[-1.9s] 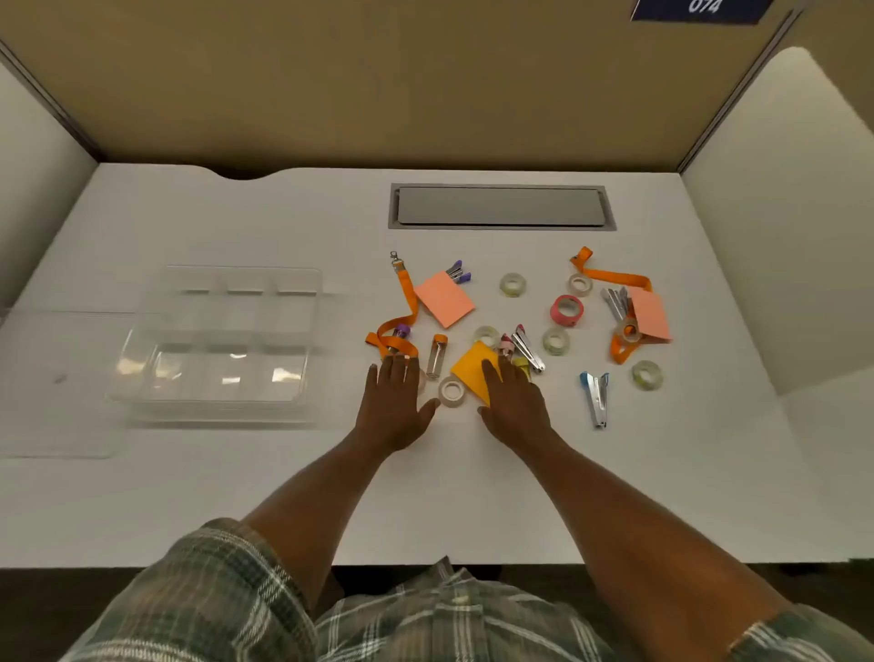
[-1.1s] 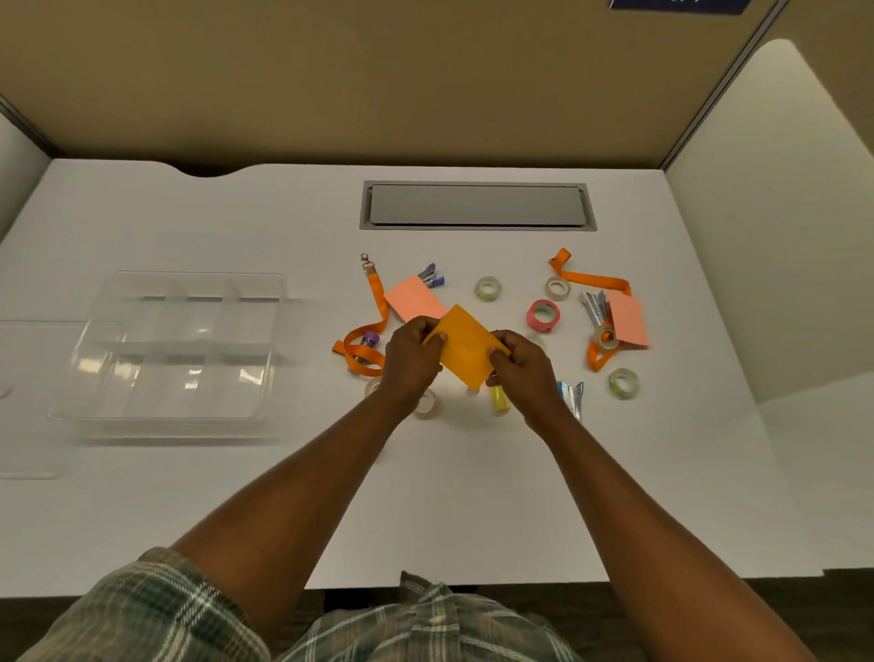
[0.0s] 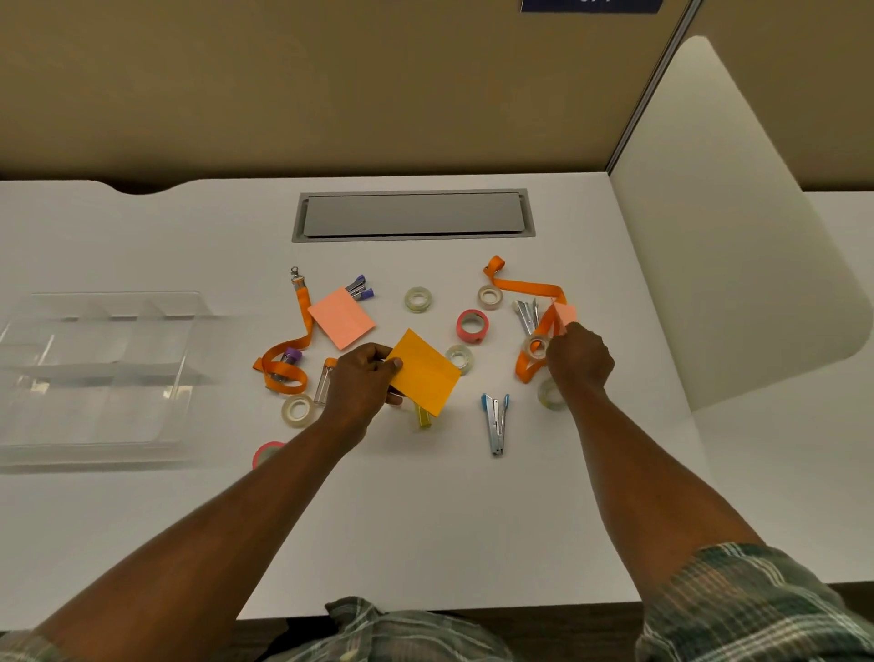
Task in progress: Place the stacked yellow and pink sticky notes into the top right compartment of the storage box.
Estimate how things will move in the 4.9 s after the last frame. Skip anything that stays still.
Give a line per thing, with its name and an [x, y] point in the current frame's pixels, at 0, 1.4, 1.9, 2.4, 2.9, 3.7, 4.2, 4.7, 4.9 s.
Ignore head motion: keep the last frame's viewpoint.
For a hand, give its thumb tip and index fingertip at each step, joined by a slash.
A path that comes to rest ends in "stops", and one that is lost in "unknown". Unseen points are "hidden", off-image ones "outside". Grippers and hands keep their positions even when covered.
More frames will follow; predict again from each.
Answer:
yellow sticky note pad: [422, 371] [238, 341] [179, 379] [142, 402] [130, 411] [196, 382] [265, 414] [330, 442] [330, 439]
pink sticky note pad: [564, 318] [320, 320] hidden hidden hidden hidden [331, 358] hidden hidden
pink sticky note pad: [341, 318] [341, 318] [341, 318] [333, 316] [349, 306] [349, 354] [419, 371] [396, 369] [410, 400]
left hand: [397, 354]/[397, 354] [270, 311]/[266, 300] [229, 352]/[230, 349] [185, 394]/[189, 390] [168, 399]/[176, 398] [243, 359]/[244, 355] [309, 370]/[314, 360] [365, 390]/[365, 372] [356, 394]/[348, 376]
right hand: [571, 334]/[571, 337] [354, 344]/[347, 322] [285, 375]/[286, 358] [320, 344]/[343, 312] [350, 320]/[355, 307] [332, 357]/[341, 346] [413, 378]/[422, 357] [391, 371]/[384, 379] [393, 377]/[393, 383]

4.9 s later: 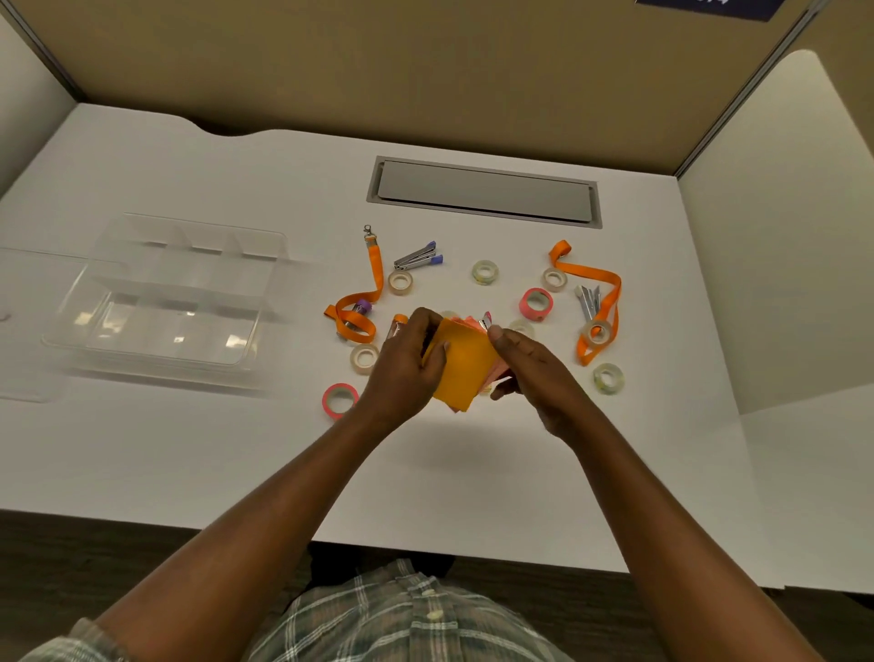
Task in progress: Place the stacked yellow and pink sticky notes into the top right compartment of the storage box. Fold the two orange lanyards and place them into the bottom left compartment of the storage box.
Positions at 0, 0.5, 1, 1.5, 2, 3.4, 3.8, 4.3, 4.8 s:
yellow sticky note pad: [462, 364] [448, 406] [445, 402] [281, 313] [232, 255] [251, 277] stops
pink sticky note pad: [492, 358] [452, 388] hidden hidden hidden hidden hidden hidden hidden
orange lanyard: [358, 299] [358, 299] [358, 299] [358, 299] [358, 299] [332, 275] [339, 129] [344, 181] [338, 136]
left hand: [452, 340]/[443, 324] [424, 399]/[427, 386] [413, 397]/[416, 392] [239, 308]/[241, 309] [203, 252]/[211, 253] [287, 266]/[293, 242] [311, 139]/[325, 141] [334, 100]/[333, 101] [305, 71]/[333, 72]
right hand: [492, 328]/[481, 337] [470, 409]/[465, 394] [460, 408]/[463, 398] [301, 336]/[321, 313] [210, 391]/[220, 350] [319, 280]/[317, 268] [327, 86]/[317, 85] [348, 123]/[363, 131] [352, 200]/[322, 205]

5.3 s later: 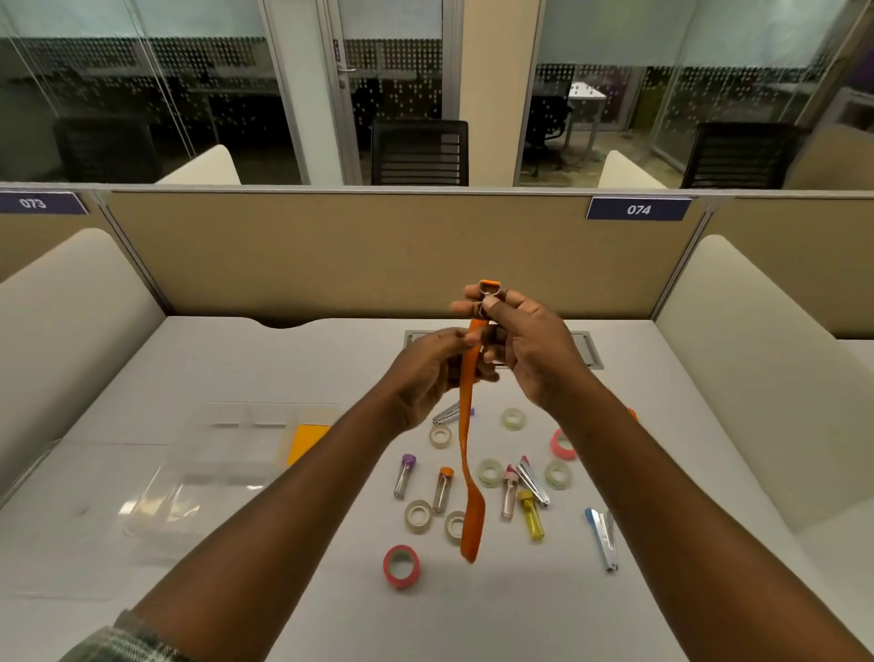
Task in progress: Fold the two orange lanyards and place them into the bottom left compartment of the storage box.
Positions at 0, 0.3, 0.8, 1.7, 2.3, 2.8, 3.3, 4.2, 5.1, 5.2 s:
orange lanyard: [470, 375] [481, 367] [511, 365] [532, 390] [561, 416] [558, 430] [534, 476] [487, 500] [457, 412] [447, 401]
orange lanyard: [632, 414] [632, 414] [632, 414] [632, 414] [632, 414] [632, 414] [632, 414] [604, 407] [525, 343] [521, 345]
left hand: [474, 341]/[493, 352] [500, 315]/[527, 338] [493, 336]/[516, 384] [511, 347]/[527, 360] [557, 372]/[573, 391] [579, 426]/[581, 428] [554, 449]/[556, 463] [524, 464]/[519, 480] [493, 422]/[500, 416] [492, 424]/[496, 426]
right hand: [494, 301]/[472, 297] [523, 329]/[507, 327] [559, 339]/[528, 348] [567, 406]/[543, 423] [586, 415]/[564, 419] [579, 436]/[557, 434] [569, 463]/[565, 465] [604, 380]/[596, 378] [556, 222]/[539, 213] [541, 227]/[525, 220]

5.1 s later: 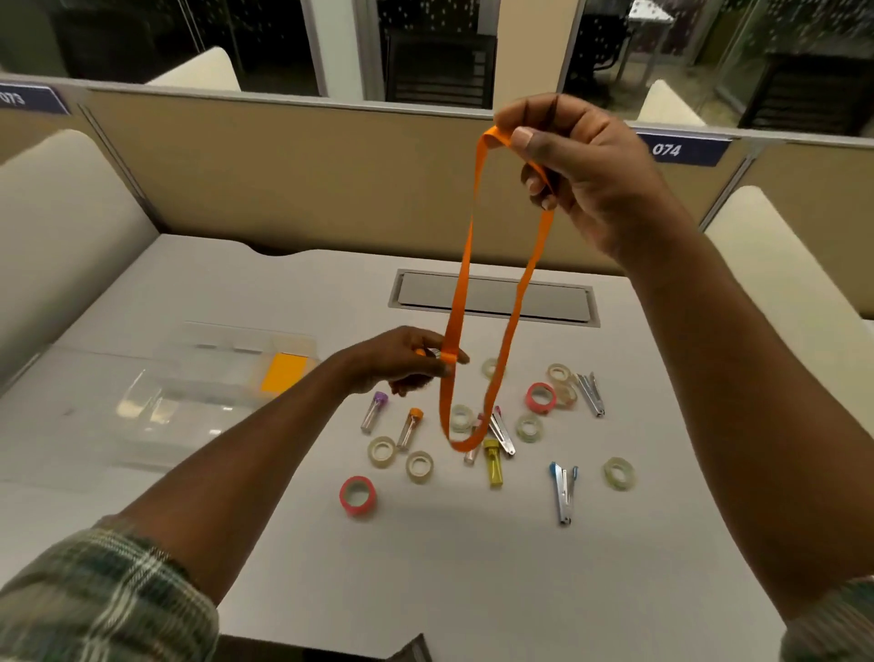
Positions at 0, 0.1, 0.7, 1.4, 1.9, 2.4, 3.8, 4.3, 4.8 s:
orange lanyard: [422, 355] [409, 343] [299, 236] [215, 177] [236, 221] [223, 226] [253, 327] [229, 328] [225, 340]
orange lanyard: [492, 287] [484, 288] [405, 315] [270, 305] [285, 310] [278, 316] [294, 259] [293, 259] [263, 344]
left hand: [450, 368]/[460, 363] [446, 370]/[452, 372] [326, 228]/[343, 201] [258, 167]/[272, 117] [278, 216]/[264, 227] [277, 229]/[279, 231] [290, 271]/[325, 301] [284, 279]/[310, 305] [261, 275]/[289, 305]
right hand: [521, 138]/[504, 125] [505, 144]/[488, 134] [469, 288]/[457, 290] [281, 176]/[272, 192] [305, 213]/[308, 250] [312, 253]/[280, 255] [315, 234]/[283, 228] [331, 250]/[316, 250] [287, 330]/[274, 353]

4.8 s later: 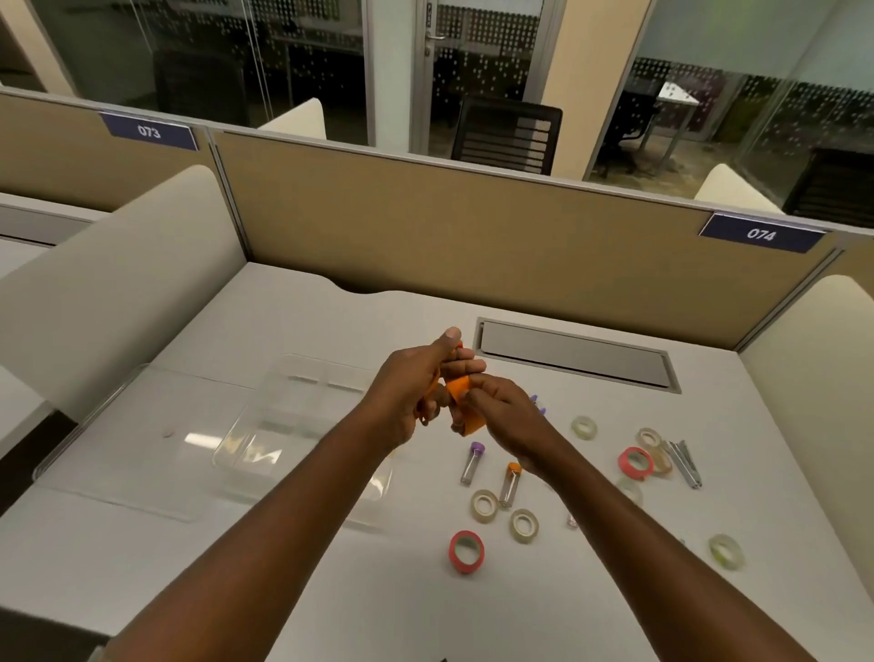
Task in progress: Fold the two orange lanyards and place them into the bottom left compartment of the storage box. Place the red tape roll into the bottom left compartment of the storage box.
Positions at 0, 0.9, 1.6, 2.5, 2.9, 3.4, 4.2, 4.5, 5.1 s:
orange lanyard: [429, 394] [379, 494] [346, 442] [383, 446] [413, 461] [427, 487] stops
orange lanyard: [464, 401] [404, 469] [360, 456] [393, 464] [418, 484] [405, 507] stops
red tape roll: [467, 550] [467, 550] [467, 550] [467, 550] [467, 550] [467, 550] [491, 559] [487, 526] [364, 478]
red tape roll: [636, 463] [636, 463] [636, 463] [636, 463] [636, 463] [636, 463] [637, 461] [619, 437] [401, 444]
clear compartment storage box: [314, 440] [314, 440] [314, 440] [318, 434] [343, 444] [366, 454] stops
left hand: [453, 333]/[464, 361] [391, 435]/[398, 468] [357, 422]/[361, 436] [399, 457]/[395, 447] [430, 477]/[426, 464] [483, 505]/[476, 479] [489, 589]/[488, 541] [500, 545]/[482, 506] [368, 504]/[362, 490]
right hand: [465, 386]/[451, 407] [395, 445]/[395, 450] [371, 453]/[360, 437] [377, 518]/[378, 504] [400, 531]/[401, 514] [495, 534]/[492, 523] [630, 486]/[627, 478] [607, 462]/[605, 450] [404, 484]/[398, 468]

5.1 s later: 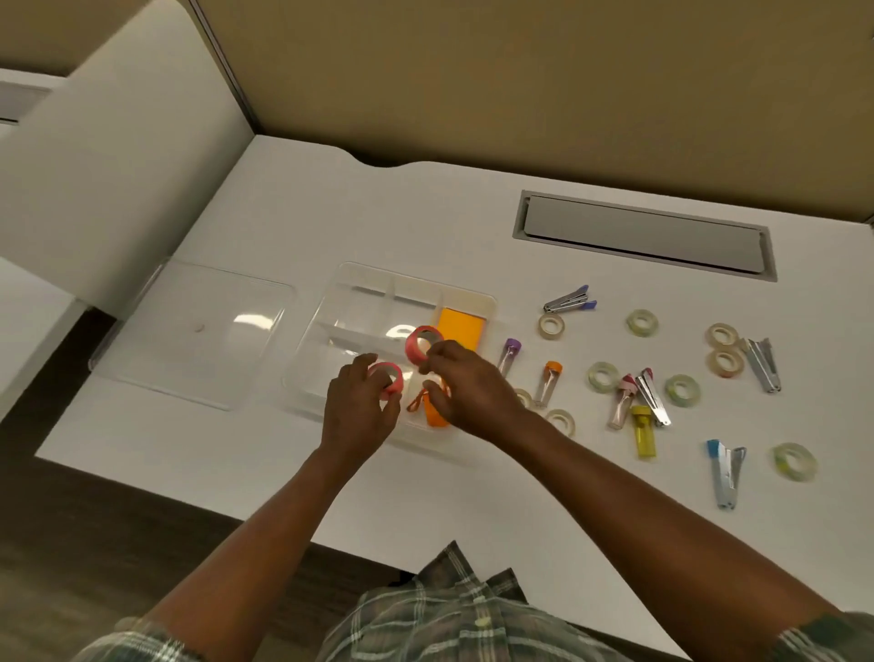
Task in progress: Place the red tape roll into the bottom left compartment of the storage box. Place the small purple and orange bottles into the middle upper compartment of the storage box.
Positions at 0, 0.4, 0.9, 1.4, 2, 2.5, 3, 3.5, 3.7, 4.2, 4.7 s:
red tape roll: [423, 344] [391, 363] [394, 369] stops
small purple-capped bottle: [507, 358] [507, 358] [507, 358] [507, 358] [509, 354] [466, 313] [401, 307] [395, 315] stops
small orange-capped bottle: [548, 382] [548, 382] [548, 382] [548, 382] [557, 381] [508, 326] [414, 310] [417, 316] [418, 318] stops
left hand: [391, 402]/[385, 389] [378, 403]/[374, 397] [415, 389]/[406, 374] [529, 400]/[526, 363] [532, 373]/[522, 362] [460, 322]/[466, 317] [398, 303]/[411, 321] [414, 287]/[418, 309] [447, 295]/[444, 307] [569, 370]/[559, 373] [626, 391]/[606, 398]
right hand: [425, 387]/[419, 370] [398, 394]/[397, 387] [431, 384]/[434, 372] [538, 404]/[540, 376] [552, 403]/[547, 384] [509, 325]/[512, 327] [408, 317]/[401, 322] [412, 312]/[411, 311] [444, 316]/[437, 323] [599, 413]/[607, 400] [606, 422]/[611, 399]

